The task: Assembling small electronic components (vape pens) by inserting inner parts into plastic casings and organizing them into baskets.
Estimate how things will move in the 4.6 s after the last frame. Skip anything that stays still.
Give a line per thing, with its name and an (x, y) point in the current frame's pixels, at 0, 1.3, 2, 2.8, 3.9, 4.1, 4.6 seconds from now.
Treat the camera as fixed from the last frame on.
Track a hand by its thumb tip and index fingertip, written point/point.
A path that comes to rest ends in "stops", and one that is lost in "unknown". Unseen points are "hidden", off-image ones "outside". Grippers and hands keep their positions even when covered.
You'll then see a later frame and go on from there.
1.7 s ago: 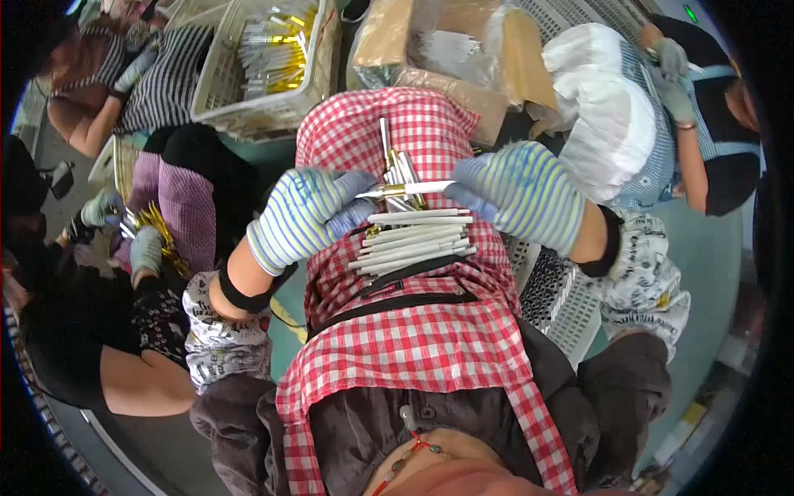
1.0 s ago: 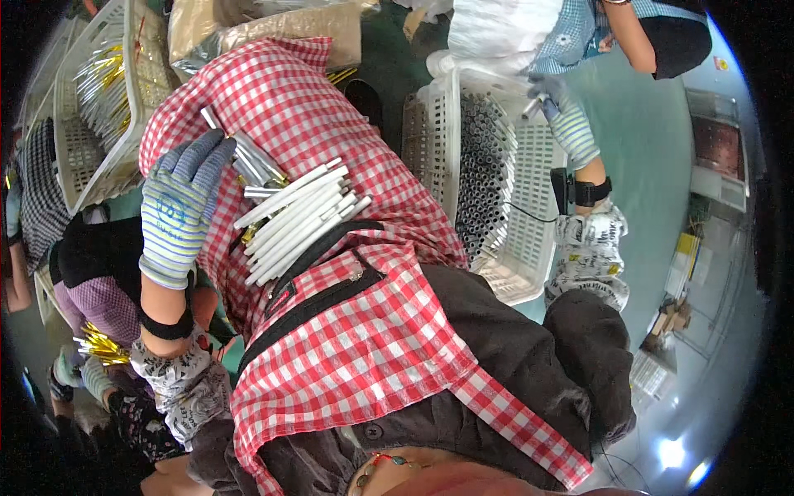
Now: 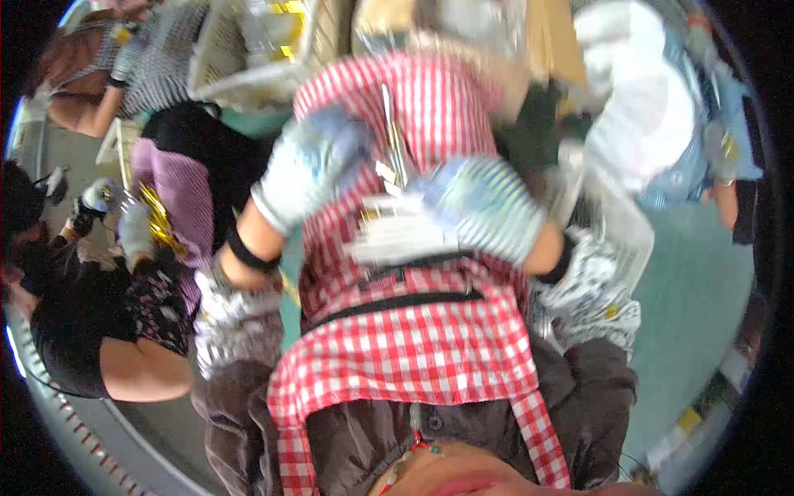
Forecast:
silver tube with gold tip: hidden (376, 235) (375, 223) hidden (387, 197) (412, 192) (440, 187)
white tube: hidden (436, 233) (417, 224) hidden (437, 195) (448, 191) (470, 184)
left hand: (351, 159)/(364, 137) (380, 248)/(390, 223) (363, 227)/(359, 212) (413, 185)/(419, 158) (385, 208)/(373, 185) (397, 205)/(414, 178) (436, 205)/(444, 164)
right hand: (437, 203)/(430, 193) (472, 246)/(454, 222) (433, 236)/(432, 222) (462, 194)/(472, 164) (460, 204)/(462, 201) (465, 203)/(467, 193) (490, 201)/(493, 187)

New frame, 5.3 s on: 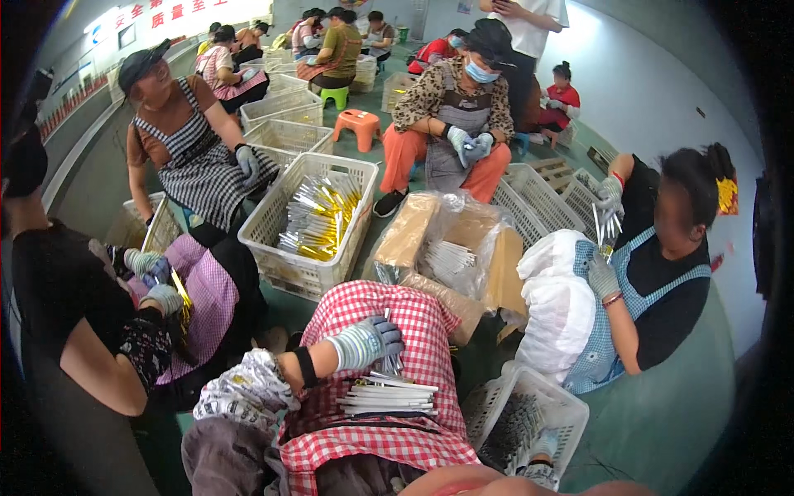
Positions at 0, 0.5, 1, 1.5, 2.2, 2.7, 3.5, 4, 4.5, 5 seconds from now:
silver tube with gold tip: hidden hidden hidden (334, 339) (350, 348) (354, 345) (356, 323) (373, 336) hidden hidden
white tube: hidden hidden hidden hidden (404, 386) (404, 372) (397, 347) (394, 357) (544, 419) hidden
left hand: (386, 351)/(401, 345) (375, 344)/(382, 343) (348, 327)/(355, 317) (333, 351)/(345, 338) (339, 338)/(353, 332) (332, 322)/(347, 329) (302, 261)/(330, 250) (328, 259)/(358, 260) (381, 358)/(396, 343) (368, 384)/(387, 375)
right hand: (540, 437)/(541, 433) (534, 426)/(538, 424) (539, 406)/(545, 392) (392, 387)/(389, 374) (423, 387)/(406, 374) (416, 381)/(416, 372) (402, 359)/(409, 355) (397, 364)/(394, 376) (539, 407)/(537, 393) (552, 421)/(555, 415)

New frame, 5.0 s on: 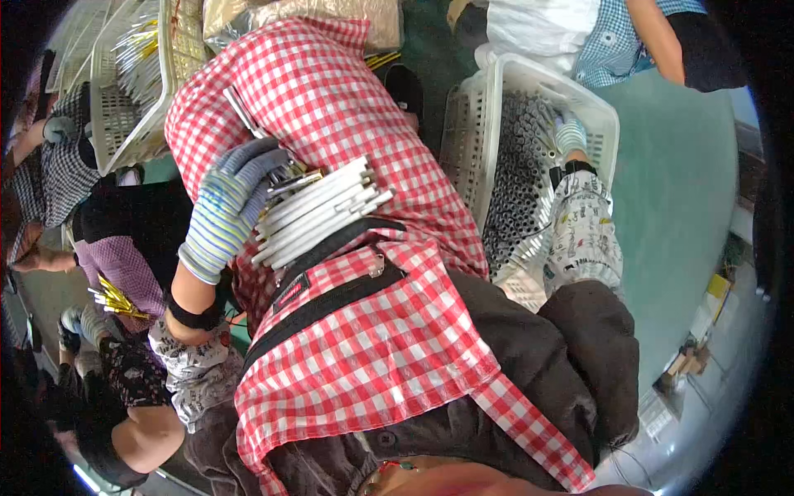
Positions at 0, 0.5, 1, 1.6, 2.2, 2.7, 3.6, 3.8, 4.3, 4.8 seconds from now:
silver tube with gold tip: hidden hidden hidden hidden hidden hidden (258, 148) (233, 117) (213, 144) (225, 173)
white tube: hidden hidden hidden hidden hidden hidden (273, 198) (304, 72) (286, 117) (283, 158)
left hand: (269, 177)/(284, 149) (255, 178)/(273, 151) (250, 193)/(265, 164) (253, 184)/(271, 162) (256, 173)/(271, 142) (267, 169)/(273, 147) (264, 166)/(263, 135) (229, 143)/(229, 117) (210, 161)/(208, 129) (227, 191)/(222, 160)
right hand: (556, 122)/(557, 115) (539, 151)/(543, 132) (540, 163)/(535, 155) (528, 144)/(529, 127) (546, 121)/(549, 97) (340, 166)/(342, 146) (293, 183)/(288, 170) (335, 112)/(318, 82) (339, 125)/(319, 96) (328, 158)/(316, 129)

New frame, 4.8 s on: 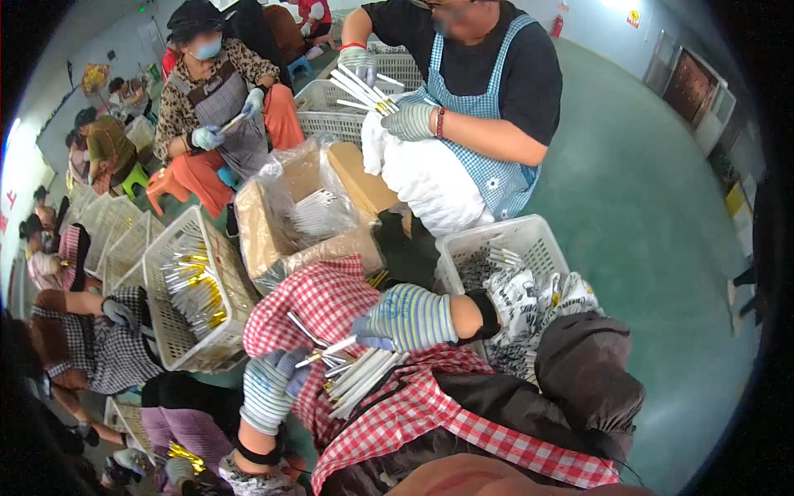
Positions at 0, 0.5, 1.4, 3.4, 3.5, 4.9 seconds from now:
silver tube with gold tip: (306, 361) (345, 381) hidden hidden hidden hidden
white tube: (344, 345) (373, 363) hidden hidden hidden hidden
white tube with silver and gold end: hidden hidden hidden (456, 321) (498, 297) hidden
left hand: (309, 372)/(303, 353) (351, 385)/(342, 369) (309, 358)/(314, 342) (376, 357)/(391, 324) (372, 351)/(388, 319) (296, 363)/(293, 349)
right hand: (370, 339)/(358, 325) (389, 366)/(391, 354) (532, 288)/(529, 274) (469, 293)/(456, 293) (488, 277)/(477, 277) (369, 361)/(362, 359)

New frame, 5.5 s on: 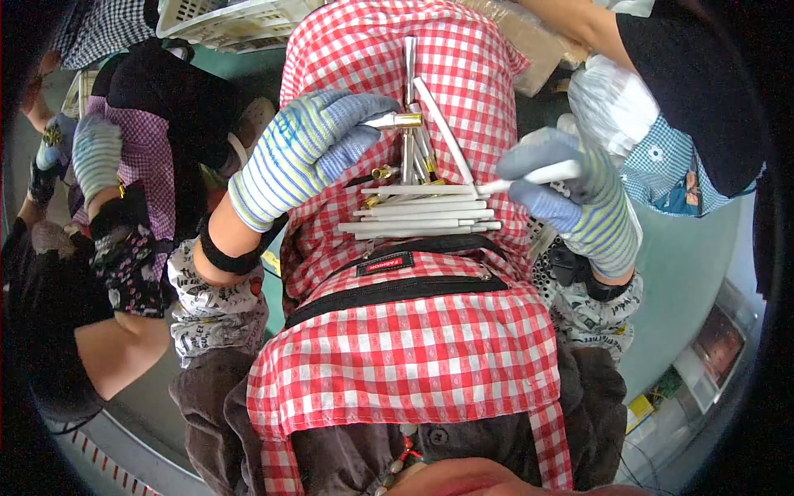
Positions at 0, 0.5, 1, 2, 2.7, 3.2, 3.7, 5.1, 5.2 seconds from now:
silver tube with gold tip: (390, 120) (401, 144) (388, 154) (469, 196) hidden hidden hidden hidden hidden
white tube: (531, 177) (519, 153) (489, 172) (515, 209) hidden hidden hidden hidden hidden
silver tube with gold tip: (409, 68) (409, 68) (409, 68) (409, 68) (409, 68) (409, 68) (330, 89) (417, 207) (425, 214)
white tube: (443, 129) (443, 129) (443, 129) (443, 129) (443, 129) (395, 147) (259, 157) (354, 229) (366, 231)
left hand: (371, 139)/(386, 106) (385, 155)/(403, 120) (368, 163)/(391, 129) (437, 203)/(457, 181) (345, 114)/(382, 96) (346, 111)/(361, 98) (267, 184)/(267, 162) (339, 236)/(330, 214) (350, 236)/(343, 216)
right hand: (515, 189)/(514, 177) (584, 169)/(558, 148) (581, 204)/(539, 168) (526, 223)/(530, 209) (542, 257)/(542, 254) (538, 193)/(540, 182) (345, 65)/(335, 59) (433, 208)/(436, 179) (439, 211)/(447, 189)

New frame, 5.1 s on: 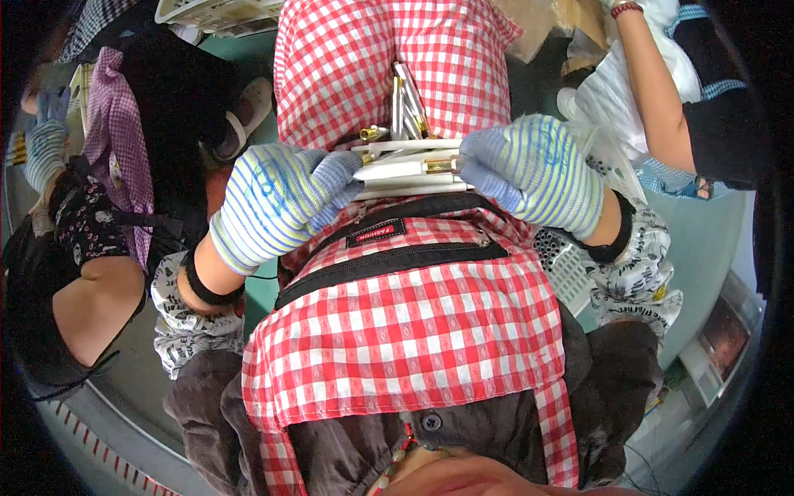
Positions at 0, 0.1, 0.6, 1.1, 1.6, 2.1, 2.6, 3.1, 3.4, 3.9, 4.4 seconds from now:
silver tube with gold tip: (452, 164) (451, 178) (554, 154) hidden hidden hidden hidden hidden hidden hidden hidden
white tube: (382, 171) (392, 179) (484, 132) hidden hidden hidden hidden hidden hidden hidden hidden
silver tube with gold tip: hidden hidden hidden hidden hidden hidden (390, 102) (337, 156) (377, 169) (518, 165) hidden
white tube: hidden hidden hidden hidden hidden hidden (473, 117) (425, 161) (449, 174) (538, 167) hidden
left hand: (351, 189)/(348, 161) (362, 193)/(361, 167) (408, 142)/(448, 87) (350, 124)/(375, 93) (372, 144)/(395, 115) (375, 107)/(396, 83) (368, 110)/(371, 81) (331, 163)/(335, 136) (367, 179)/(378, 149) (485, 180)/(527, 143) (353, 141)/(388, 115)
right hand: (458, 176)/(462, 153) (460, 184)/(467, 169) (572, 164)/(563, 148) (560, 240)/(560, 239) (530, 148)/(530, 133) (459, 135)/(451, 118) (513, 135)/(511, 112) (472, 174)/(482, 163) (489, 189)/(478, 190) (550, 174)/(545, 152) (566, 250)/(565, 249)

